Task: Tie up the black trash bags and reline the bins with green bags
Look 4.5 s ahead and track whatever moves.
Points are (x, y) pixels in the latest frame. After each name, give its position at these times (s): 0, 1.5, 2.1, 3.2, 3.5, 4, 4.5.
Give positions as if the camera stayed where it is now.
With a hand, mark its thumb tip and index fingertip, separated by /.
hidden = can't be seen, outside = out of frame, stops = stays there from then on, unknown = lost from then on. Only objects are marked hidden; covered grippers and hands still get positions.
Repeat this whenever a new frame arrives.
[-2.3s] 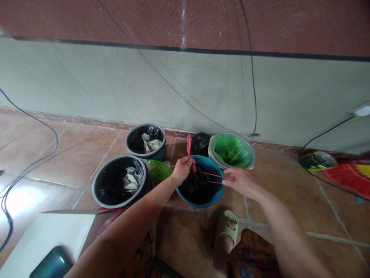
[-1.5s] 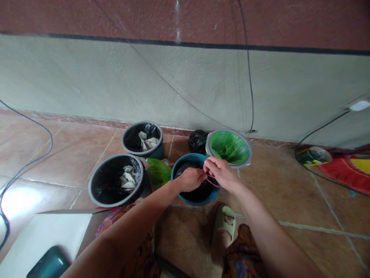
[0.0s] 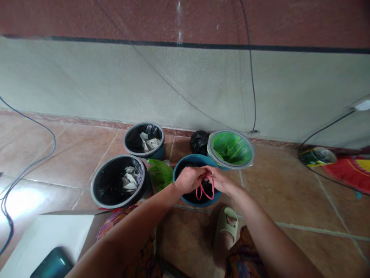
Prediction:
black trash bag with red drawstring: (198, 193) (199, 185) (198, 187) (197, 189) stops
left hand: (201, 177)/(204, 180) (191, 169)/(194, 173) (202, 165)/(200, 172) (203, 170)/(201, 171) (202, 174)/(200, 172) (197, 172)/(198, 174) (199, 170)/(200, 172)
right hand: (203, 177)/(198, 173) (218, 171)/(217, 179) (209, 172)/(213, 179) (203, 172)/(205, 180) (206, 177)/(205, 183) (204, 170)/(199, 168) (203, 170)/(198, 172)

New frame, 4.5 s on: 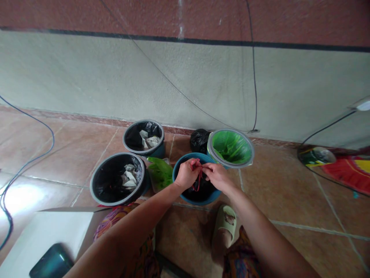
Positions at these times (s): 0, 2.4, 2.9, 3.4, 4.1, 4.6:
black trash bag with red drawstring: (197, 189) hidden (183, 141) (178, 141) stops
green plastic trash bag: (160, 171) (160, 171) (160, 171) (164, 169) (174, 166) (205, 168)
left hand: (198, 168)/(200, 170) (171, 137)/(166, 129) (158, 135)/(153, 131) (141, 134)/(139, 130) (147, 144)/(146, 139) (172, 153)/(175, 155)

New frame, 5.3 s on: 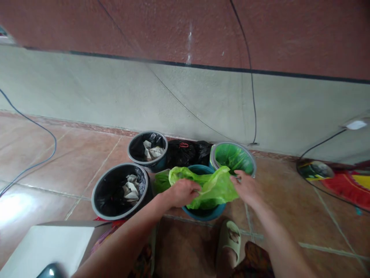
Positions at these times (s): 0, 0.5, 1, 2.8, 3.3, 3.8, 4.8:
green plastic trash bag: (208, 189) (197, 196) (197, 195) (213, 188) (212, 194) (212, 200) (209, 186)
left hand: (197, 194)/(200, 199) (196, 233)/(204, 240) (204, 241)/(214, 242) (174, 176)/(177, 170) (179, 180)/(183, 181) (192, 183)/(187, 189) (161, 172)/(159, 170)
right hand: (230, 178)/(232, 173) (199, 199)/(202, 191) (199, 204)/(196, 198) unknown

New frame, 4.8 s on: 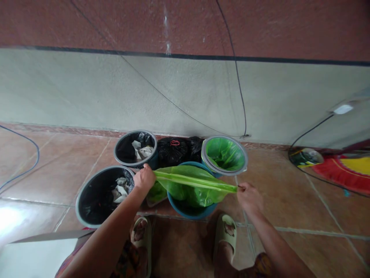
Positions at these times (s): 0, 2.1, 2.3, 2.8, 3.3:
green plastic trash bag: (194, 186) (190, 190) (195, 197) (195, 201) (198, 202)
left hand: (149, 174)/(148, 172) (165, 167)/(168, 167) (174, 172)/(176, 174) (186, 179)/(186, 176) unknown
right hand: (241, 190)/(237, 188) (222, 193)/(223, 194) (218, 193)/(222, 179) (204, 185)/(202, 184) (210, 175)/(208, 177)

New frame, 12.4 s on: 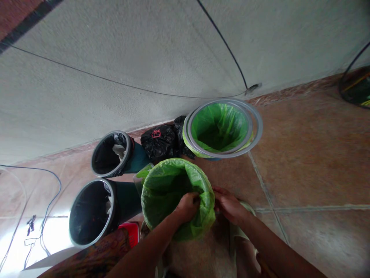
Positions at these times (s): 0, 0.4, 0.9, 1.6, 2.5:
green plastic trash bag: (177, 199) (178, 199) (180, 201) (178, 207) (179, 206)
left hand: (199, 202)/(202, 205) (192, 178)/(191, 176) (192, 186)/(193, 183) (188, 182)/(191, 178) (184, 179)/(184, 176)

